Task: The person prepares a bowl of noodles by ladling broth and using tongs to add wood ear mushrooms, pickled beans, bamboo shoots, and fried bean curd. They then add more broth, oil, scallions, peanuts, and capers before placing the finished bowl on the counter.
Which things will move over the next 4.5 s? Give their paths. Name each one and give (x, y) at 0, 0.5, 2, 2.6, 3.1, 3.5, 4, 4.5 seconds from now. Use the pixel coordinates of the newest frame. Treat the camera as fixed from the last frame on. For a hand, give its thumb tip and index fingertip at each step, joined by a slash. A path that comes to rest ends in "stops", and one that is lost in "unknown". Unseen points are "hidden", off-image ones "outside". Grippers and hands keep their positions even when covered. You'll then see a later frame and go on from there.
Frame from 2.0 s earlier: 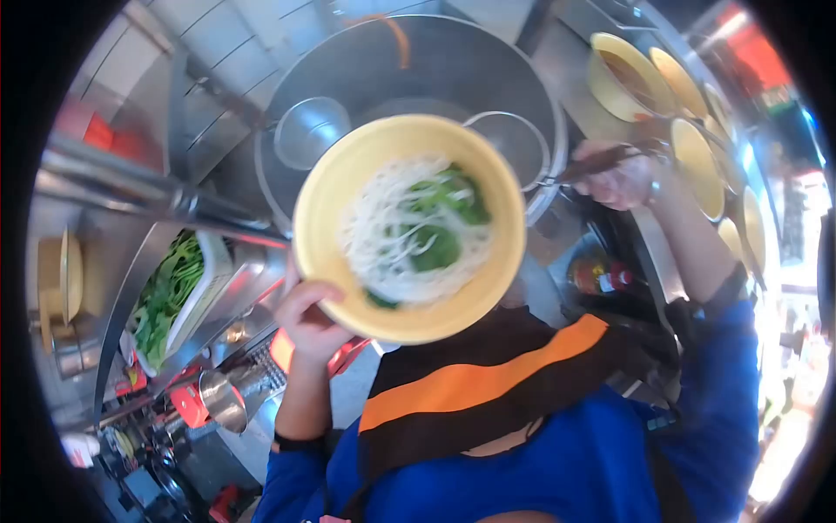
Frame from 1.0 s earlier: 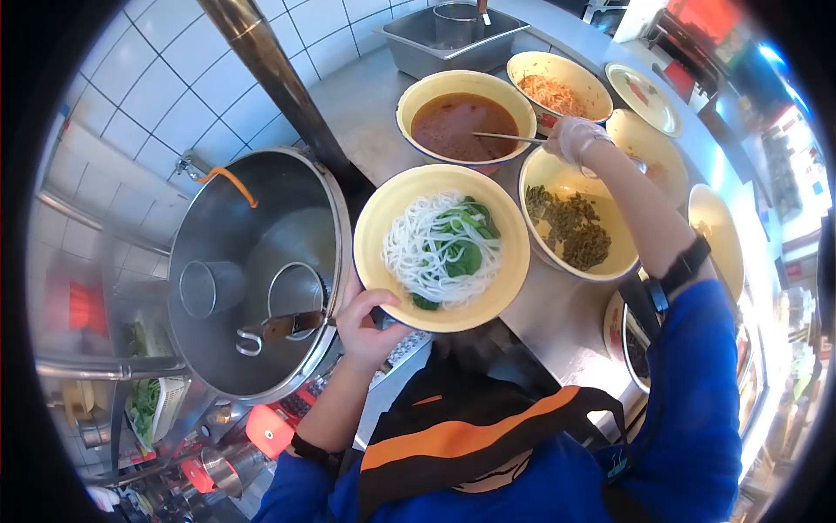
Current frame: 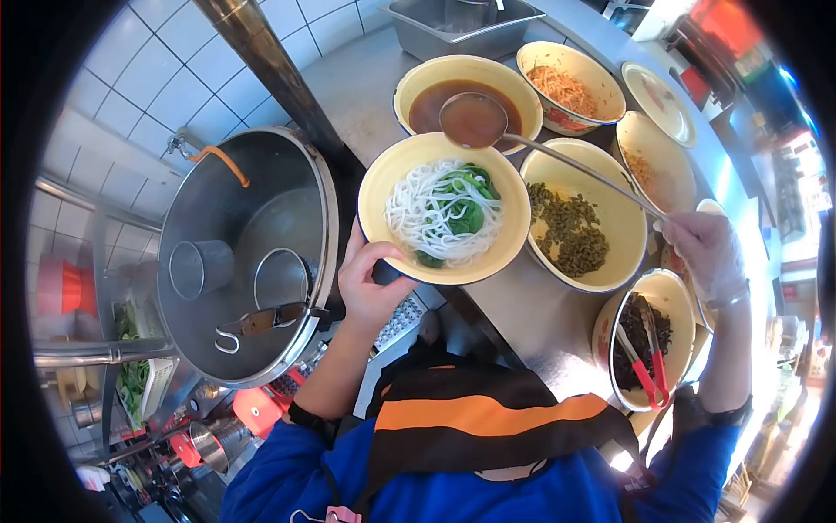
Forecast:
yellow enamel bowl of noodles: (444, 208) (449, 210) (519, 264) (530, 265) (532, 268) (534, 270) (563, 285) (566, 306)
small steel ladle: (555, 158) (552, 176) (564, 127) stops
red-handled tongs: (645, 354) (645, 354) (645, 354) (637, 344) (672, 343) (667, 335) (726, 346) (639, 329)
left hand: (421, 273)/(403, 254) (427, 274)/(407, 255) (469, 316)/(456, 293) (469, 309)/(464, 282) (471, 316)/(465, 290) (474, 318)/(469, 292) (500, 326)/(497, 300) (510, 339)/(511, 319)
right hand: (668, 228)/(673, 241) (676, 255)/(674, 252) (662, 239)/(663, 230) (639, 376)/(649, 364) (676, 374)/(680, 368) (667, 368)/(669, 358) (726, 404)/(741, 369) (665, 378)/(677, 326)

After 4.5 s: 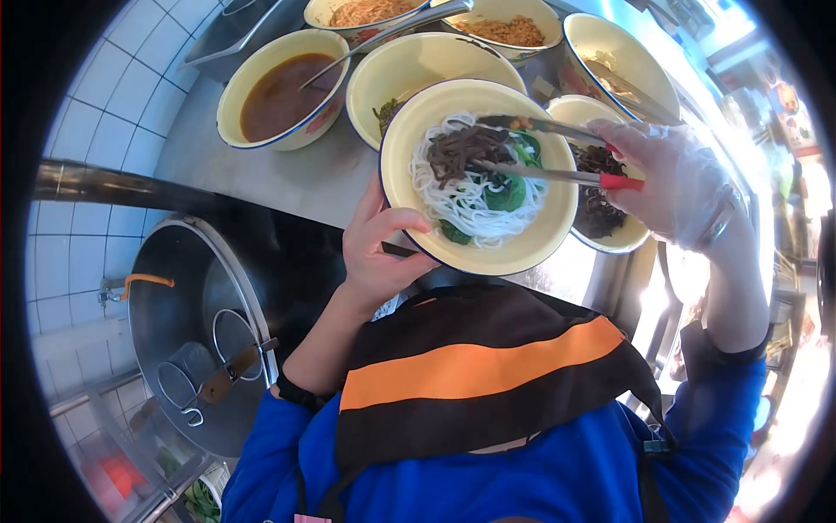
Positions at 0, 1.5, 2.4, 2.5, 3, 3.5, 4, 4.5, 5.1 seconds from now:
yellow enamel bowl of noodles: (478, 178) (329, 206) (390, 131) (403, 130) (407, 134) (403, 142) (404, 138) (405, 135) (425, 92)
red-handled tongs: (568, 153) (445, 107) (491, 108) (513, 99) (539, 23) (519, 18) (503, 21) (494, 23) (533, 3)
left hand: (447, 246)/(430, 225) (320, 284)/(294, 286) (384, 212)/(350, 198) (392, 209)/(359, 194) (399, 206)/(366, 198) (393, 209)/(363, 198) (394, 203)/(364, 192) (394, 200)/(360, 185) (410, 159)/(383, 138)
right hand: (633, 186)/(608, 127) (475, 113)/(469, 96) (558, 124)/(516, 72) (584, 121)/(545, 65) (568, 37)/(572, 28) (544, 24)/(546, 19) (520, 31)/(532, 28) (515, 33)/(522, 35) (587, 25)/outside

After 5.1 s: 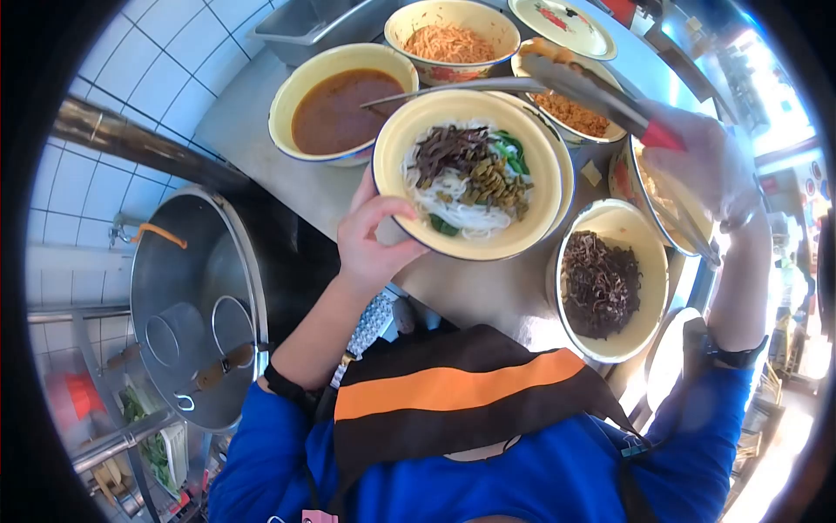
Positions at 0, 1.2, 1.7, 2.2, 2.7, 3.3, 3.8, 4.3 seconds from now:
yellow enamel bowl of noodles: (468, 174) (424, 169) (420, 167) (425, 162) (456, 209) (506, 257) (509, 252) (511, 246)
red-handled tongs: (607, 102) (471, 31) (466, 23) (525, 19) (563, 181) (649, 320) (628, 300) (628, 300)
left hand: (433, 237)/(413, 211) (398, 248)/(376, 224) (400, 243)/(375, 223) (398, 225)/(377, 207) (418, 277)/(398, 253) (450, 309)/(435, 288) (460, 311)/(442, 288) (465, 307)/(445, 285)
right hand: (652, 152)/(642, 108) (490, 45)/(505, 35) (488, 37)/(494, 33) (581, 54)/(566, 22) (618, 248)/(607, 185) (655, 367)/(671, 329) (698, 225)/(706, 215) (712, 252)/(726, 239)

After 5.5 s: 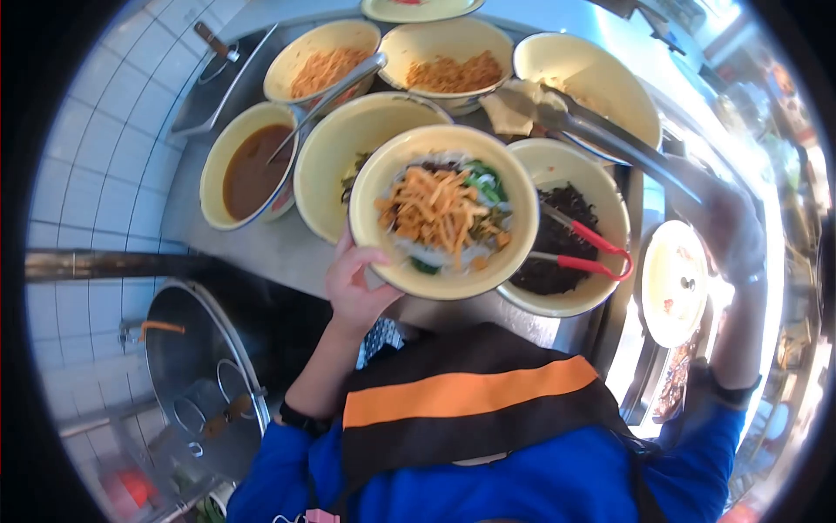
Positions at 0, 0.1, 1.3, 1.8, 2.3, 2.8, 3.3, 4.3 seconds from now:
yellow enamel bowl of noodles: (444, 212) (441, 213) (445, 217) (445, 216) (442, 215) (437, 233) (433, 235) (312, 413)
long all-steel tongs: (607, 144) (586, 170) (594, 109) (586, 113) (618, 116) (585, 187) (602, 170) (590, 106)
left hand: (415, 281)/(388, 260) (417, 284)/(389, 262) (409, 285)/(386, 270) (412, 288)/(386, 270) (410, 283)/(389, 263) (408, 301)/(389, 287) (401, 303)/(378, 287) (326, 490)/(293, 483)
right hand: (684, 202)/(678, 160) (662, 236)/(655, 179) (632, 126)/(634, 122) (626, 132)/(627, 129) (693, 185)/(695, 146) (671, 278)/(676, 203) (689, 284)/(694, 215) (586, 109)/(595, 85)

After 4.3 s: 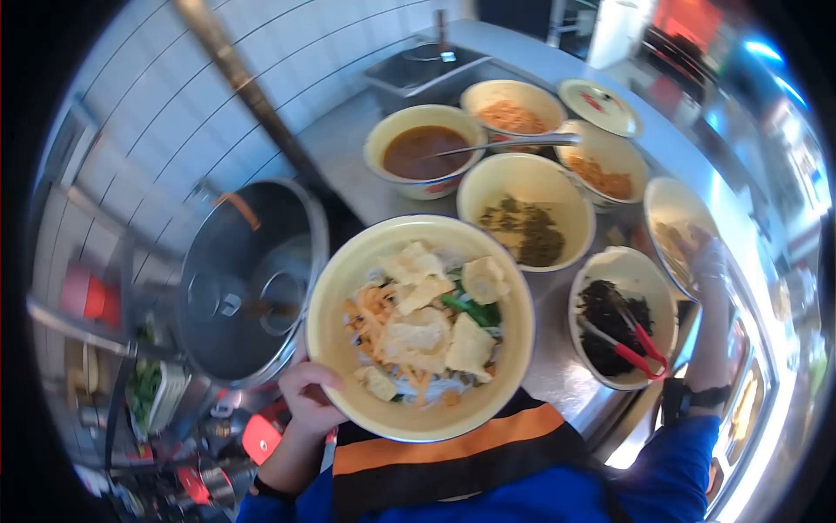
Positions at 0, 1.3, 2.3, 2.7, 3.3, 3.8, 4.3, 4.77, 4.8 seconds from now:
yellow enamel bowl of noodles: (421, 328) (143, 353) outside outside outside outside outside stops
enamel lid with red flower pattern: (600, 107) (593, 89) hidden hidden hidden hidden hidden hidden hidden
left hand: (368, 406)/(341, 381) (173, 428)/(156, 434) outside outside outside outside outside stops
right hand: (682, 244)/(694, 230) (604, 76)/(605, 77) (310, 301)/(317, 299) (213, 506)/(224, 503) outside outside outside unknown

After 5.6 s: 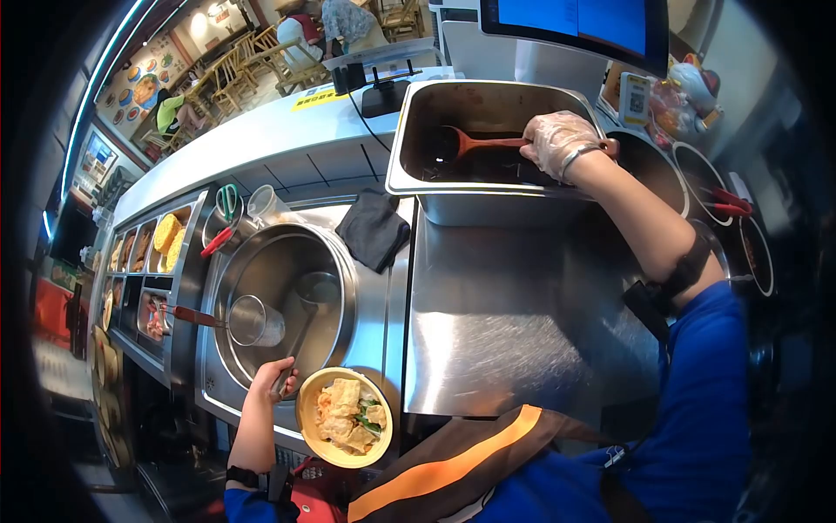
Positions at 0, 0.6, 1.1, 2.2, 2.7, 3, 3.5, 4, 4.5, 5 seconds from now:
large long-handled steel ladle: (304, 329) (306, 338) (290, 347) (253, 425) (267, 435) (267, 434) (267, 438) (267, 437) stops
reddish wooden spoon: (496, 143) (513, 128) hidden (305, 332) (310, 347) (307, 348) (302, 352) (301, 336) (308, 354) (298, 329)
left hand: (290, 358)/(291, 368) (292, 366)/(291, 370) (284, 382)/(280, 380) (247, 502)/(253, 478) (270, 521)/(270, 502) (268, 518)/(270, 499) (265, 517)/(268, 497) stops
right hand: (531, 150)/(541, 145) (550, 142)/(562, 141) (564, 160)/(557, 155) (352, 350)/(349, 337) (344, 352)/(341, 337) (338, 356)/(339, 344) (334, 355)/(335, 345) (333, 342)/(333, 334) (340, 361)/(347, 358) (323, 327)/(324, 317)

